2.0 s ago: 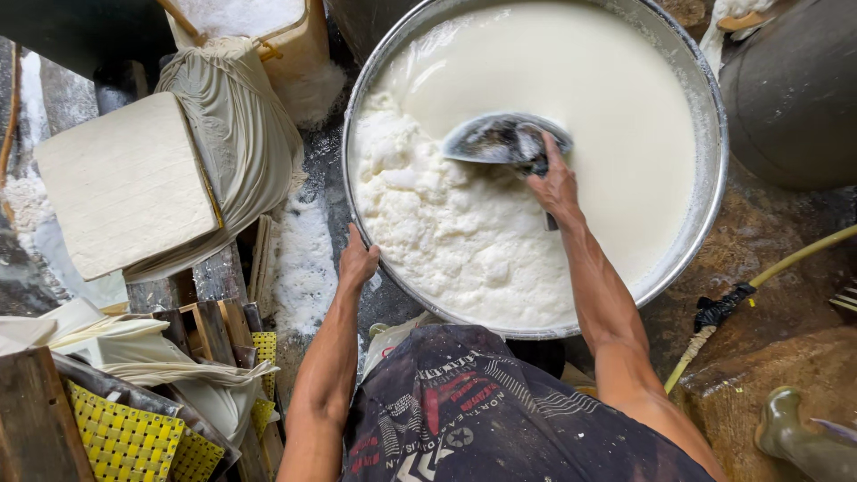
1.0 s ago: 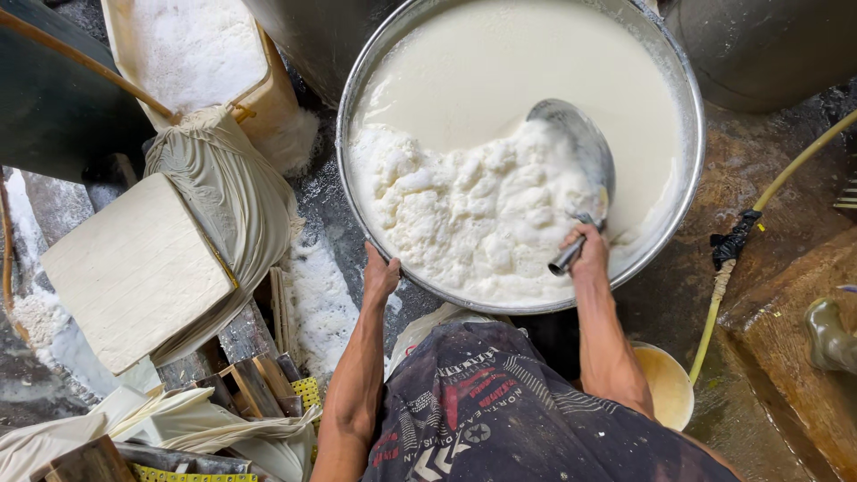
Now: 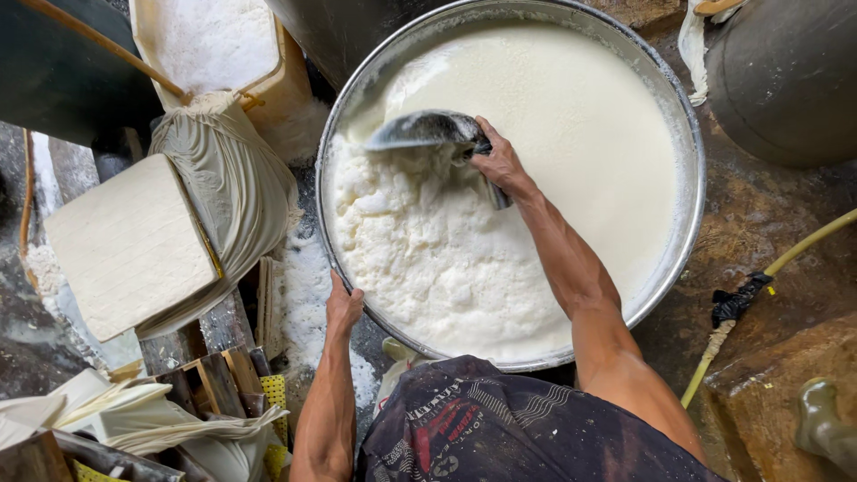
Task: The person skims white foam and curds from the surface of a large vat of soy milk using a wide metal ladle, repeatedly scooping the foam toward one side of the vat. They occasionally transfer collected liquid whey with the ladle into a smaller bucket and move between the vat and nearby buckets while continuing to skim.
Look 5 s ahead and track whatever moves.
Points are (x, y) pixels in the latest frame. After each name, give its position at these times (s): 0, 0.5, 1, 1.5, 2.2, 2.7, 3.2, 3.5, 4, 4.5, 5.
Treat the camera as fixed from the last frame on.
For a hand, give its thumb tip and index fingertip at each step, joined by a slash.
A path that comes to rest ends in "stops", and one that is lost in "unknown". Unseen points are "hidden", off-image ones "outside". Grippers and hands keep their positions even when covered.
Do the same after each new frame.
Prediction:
wide metal ladle: (431, 134) (541, 162) (615, 219) (574, 191) (449, 87) (465, 146) (579, 173) (608, 213) (557, 230) (468, 200) (437, 262)
left hand: (359, 289)/(328, 267) (362, 285)/(332, 262) (359, 279)/(362, 281) (362, 280)/(363, 289) (361, 279)/(364, 288) (355, 270)/(359, 276) (355, 266)/(359, 274) (356, 266)/(361, 274) (366, 269)/(367, 280) (369, 270)/(368, 280) (370, 268)/(370, 274)
right hand: (465, 153)/(471, 102) (577, 194)/(587, 143) (625, 281)/(672, 248) (556, 252)/(587, 239) (458, 132)/(500, 98) (497, 170)/(499, 115) (603, 209)/(630, 155) (611, 258)/(663, 226) (537, 278)/(591, 267) (459, 250)/(510, 225) (460, 316)/(490, 272)

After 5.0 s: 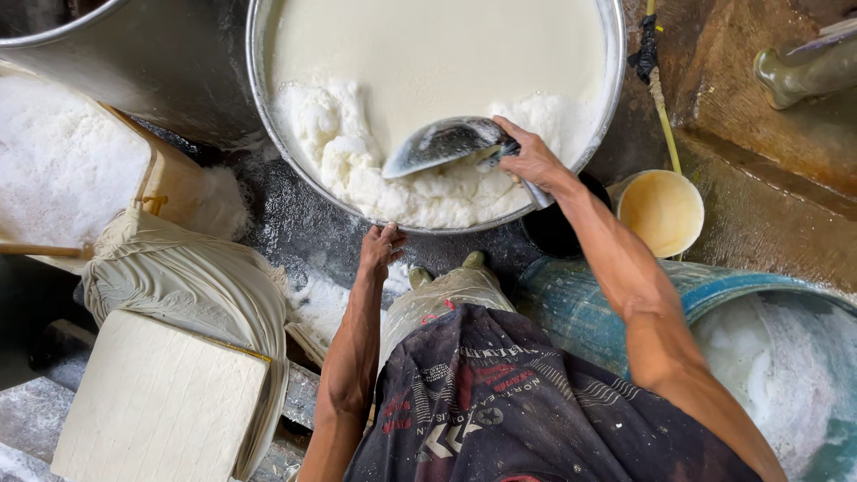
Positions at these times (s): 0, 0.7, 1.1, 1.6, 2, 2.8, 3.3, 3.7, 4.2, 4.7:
wide metal ladle: (450, 146) (554, 167) (645, 119) outside (324, 45) (513, 24) (527, 91) (463, 98) (380, 133) (449, 188)
left hand: (395, 215)/(398, 223) (394, 215)/(397, 222) (398, 216)/(400, 225) (367, 291)/(370, 294) (400, 343)/(400, 347) (385, 283)/(384, 287) (360, 293)/(361, 296) (345, 290)/(345, 292) (346, 318)/(347, 321) (351, 300)/(351, 303)
right hand: (504, 167)/(497, 115) (610, 178)/(588, 124) (720, 136)/(698, 62) outside (369, 52)/outside (553, 45)/outside (551, 143)/(583, 102) (484, 157)/(513, 119) (425, 171)/(436, 122) (500, 213)/(496, 162)

